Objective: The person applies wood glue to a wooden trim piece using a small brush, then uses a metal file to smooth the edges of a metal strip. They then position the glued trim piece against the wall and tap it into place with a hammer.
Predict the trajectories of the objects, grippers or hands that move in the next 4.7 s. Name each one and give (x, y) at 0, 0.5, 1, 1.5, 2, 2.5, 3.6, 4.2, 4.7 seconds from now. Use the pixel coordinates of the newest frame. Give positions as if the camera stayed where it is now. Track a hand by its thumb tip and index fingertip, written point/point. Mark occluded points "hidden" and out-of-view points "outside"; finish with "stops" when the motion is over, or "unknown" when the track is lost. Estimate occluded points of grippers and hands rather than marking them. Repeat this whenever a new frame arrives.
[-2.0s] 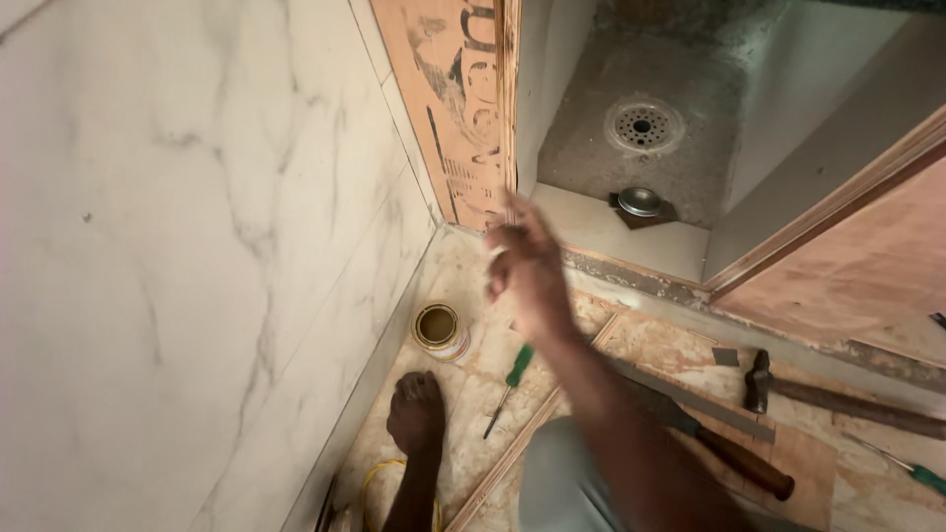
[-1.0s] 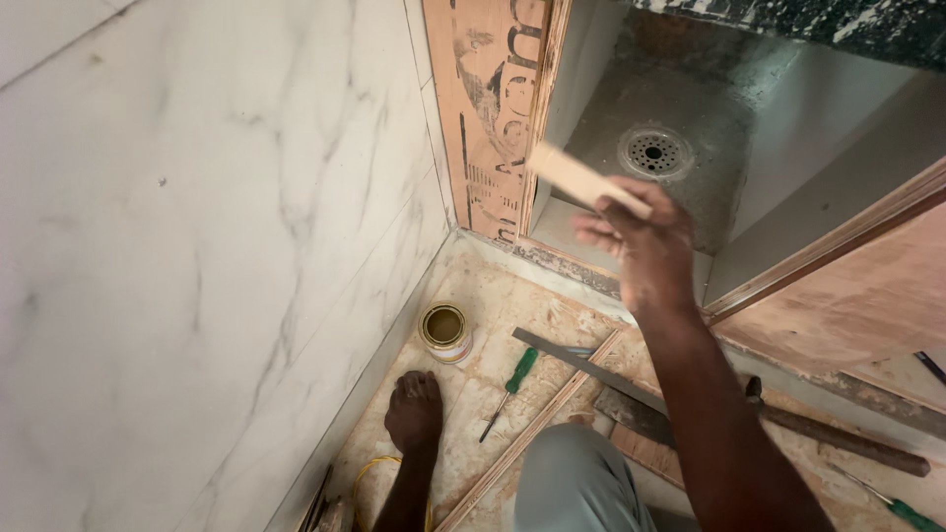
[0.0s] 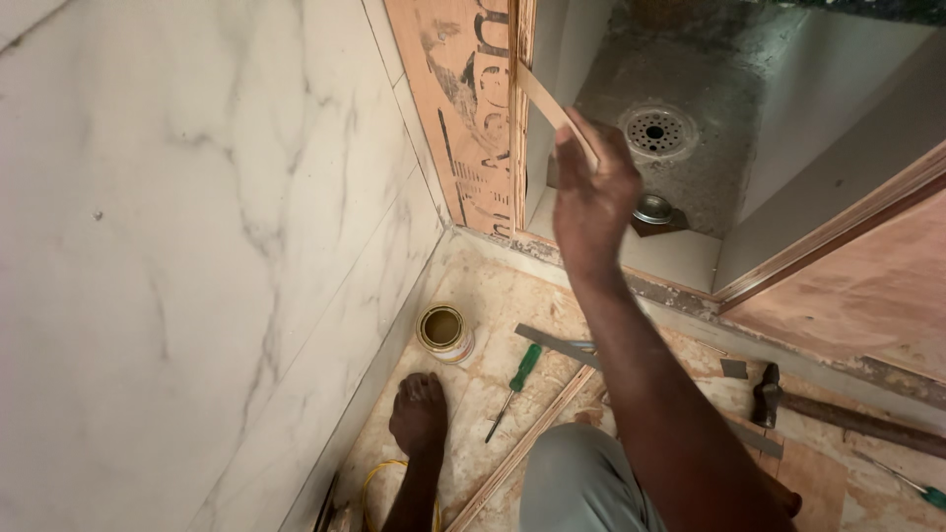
thin flat glue spreader strip: (556, 115) (541, 117) (557, 65) (545, 41) (551, 75) (567, 35) (516, 164) (615, 303) (471, 325)
left hand: (430, 374)/(425, 383) (432, 374)/(425, 381) (432, 374)/(427, 381) (433, 371)/(426, 379) (433, 370)/(425, 376) (434, 374)/(427, 380) (440, 371)/(432, 376) (476, 350)/(415, 330) (484, 337)/(428, 318)
right hand: (555, 133)/(557, 115) (539, 137)/(540, 106) (547, 97)/(548, 59) (523, 58)/(526, 5) (535, 93)/(532, 54) (548, 47)/outside (497, 182)/(509, 140) (626, 321)/(618, 309) (490, 329)/(466, 326)

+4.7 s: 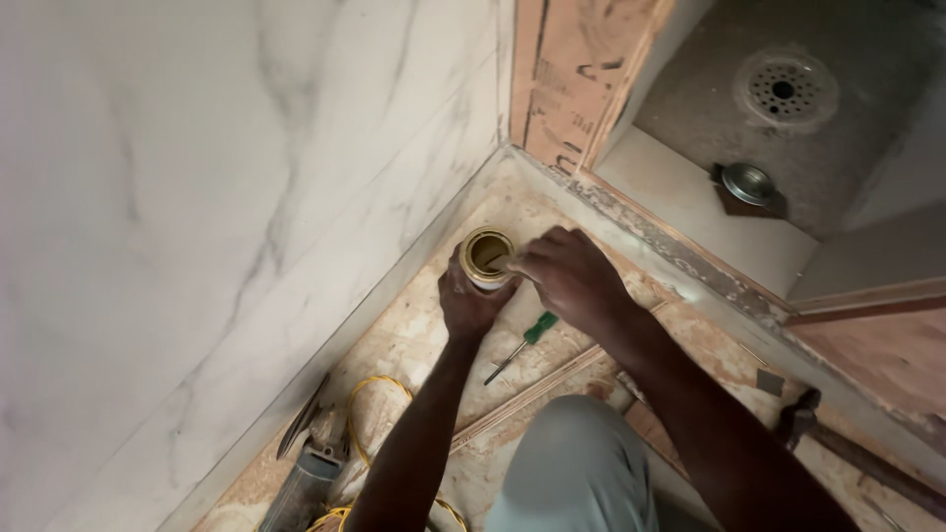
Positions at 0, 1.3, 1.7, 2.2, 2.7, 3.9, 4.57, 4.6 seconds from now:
thin flat glue spreader strip: (516, 265) (542, 260) (578, 234) (622, 184) (608, 177) (619, 120) (627, 219) (630, 218)
right hand: (535, 274)/(511, 264) (551, 263)/(549, 255) (600, 235)/(596, 228) (626, 202)/(633, 180) (594, 204)/(603, 174) (586, 144)/(620, 101) (672, 238)/(648, 214) (670, 239)/(649, 215)

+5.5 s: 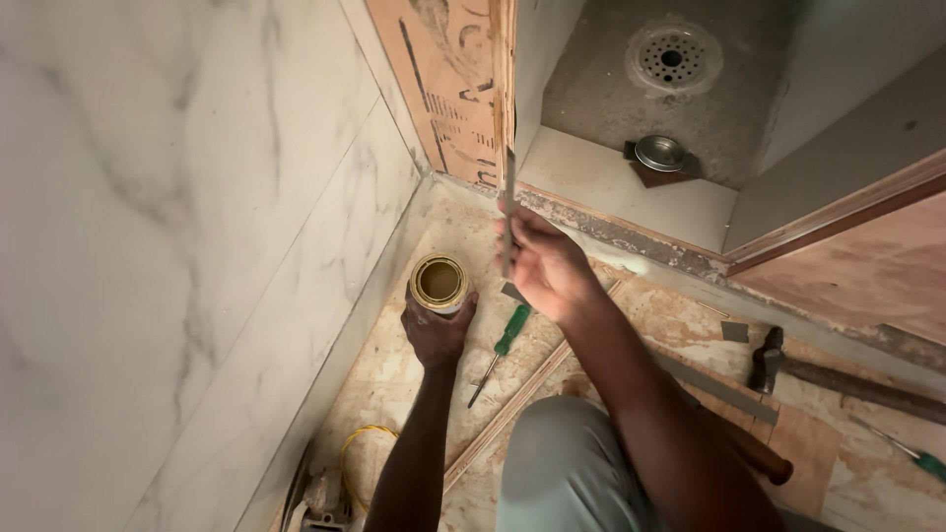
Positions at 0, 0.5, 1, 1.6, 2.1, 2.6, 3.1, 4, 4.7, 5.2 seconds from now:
thin flat glue spreader strip: (508, 213) (496, 168) (501, 151) (492, 134) (464, 124) (491, 142) (479, 113) (490, 162) (486, 147) (486, 105)
right hand: (519, 225)/(505, 212) (504, 178)/(489, 173) (509, 164)/(491, 157) (490, 153)/(480, 150) (467, 132)/(456, 136) (497, 153)/(479, 151) (487, 122)/(471, 119) (499, 168)/(486, 167) (495, 142)/(481, 142) (489, 88)/(473, 85)

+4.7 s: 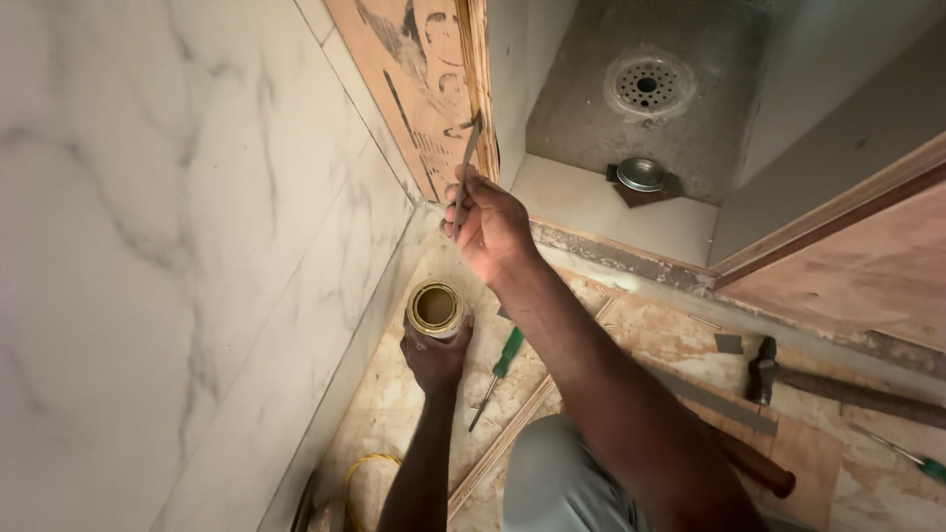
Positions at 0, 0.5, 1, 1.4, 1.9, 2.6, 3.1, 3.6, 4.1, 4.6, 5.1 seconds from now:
thin flat glue spreader strip: (466, 177) (459, 140) (465, 163) (476, 223) (485, 238) (487, 203) (460, 143) (475, 209) (474, 204) (470, 157) (435, 49)
right hand: (474, 172)/(460, 174) (460, 125)/(445, 124) (475, 159)/(460, 166) (481, 222)/(470, 223) (486, 230)/(475, 232) (484, 204)/(477, 210) (467, 143)/(452, 148) (479, 208)/(469, 212) (479, 200)/(464, 204) (471, 156)/(457, 155) (439, 33)/(423, 50)

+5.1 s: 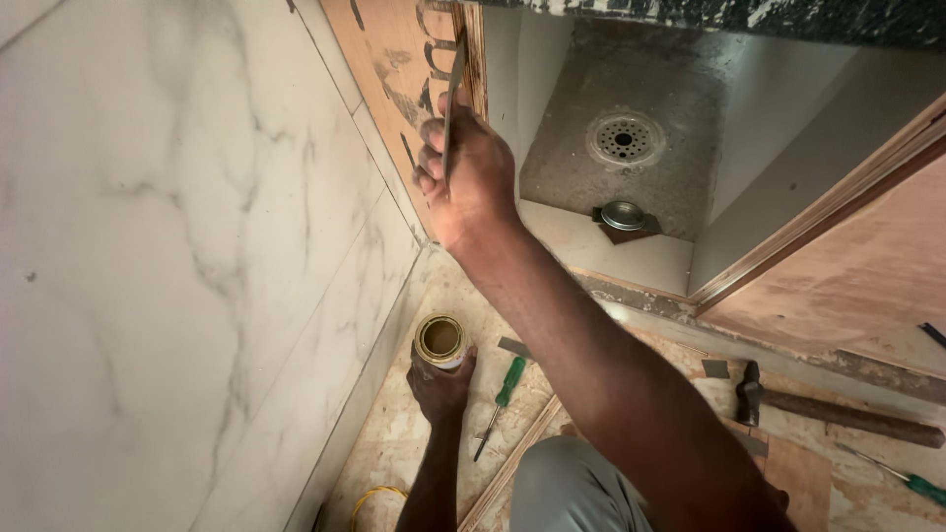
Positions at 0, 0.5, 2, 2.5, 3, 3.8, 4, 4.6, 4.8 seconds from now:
thin flat glue spreader strip: (451, 106) (443, 83) (539, 286) (480, 329) (510, 318) (447, 336) (461, 320) (525, 307) (541, 295)
right hand: (454, 94)/(441, 107) (459, 64)/(438, 92) (526, 287)/(525, 300) (488, 349)/(488, 336) (521, 319)/(526, 310) (476, 347)/(451, 342) (470, 318)/(460, 317) (547, 309)/(541, 307) (561, 305)/(559, 301)

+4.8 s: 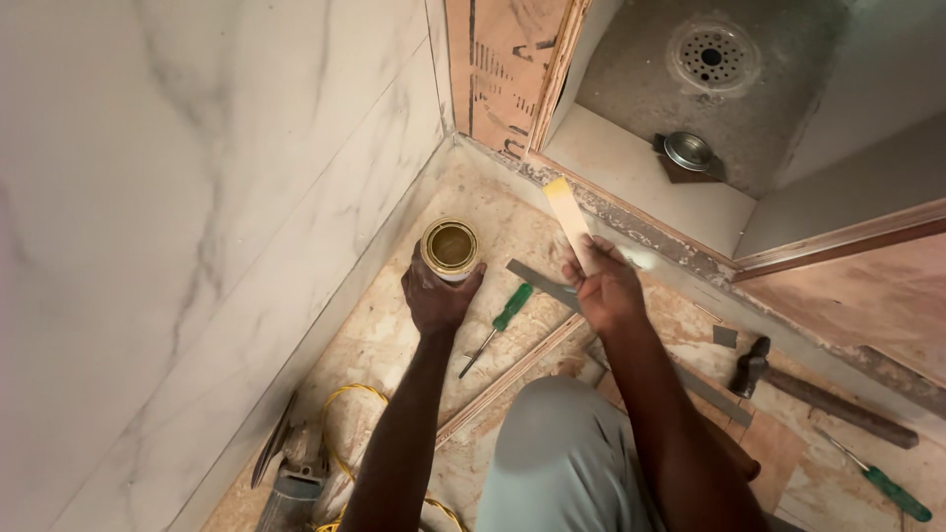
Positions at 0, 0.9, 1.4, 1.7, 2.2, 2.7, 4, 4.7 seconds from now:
thin flat glue spreader strip: (571, 226) (565, 208) (544, 184) (541, 178) (538, 175) (523, 184) (539, 183) (535, 181)
right hand: (590, 242)/(587, 237) (573, 231)/(576, 204) (551, 210)/(553, 186) (548, 202)/(551, 180) (543, 199)/(546, 177) (507, 204)/(530, 170) (536, 206)/(544, 183) (532, 205)/(539, 181)

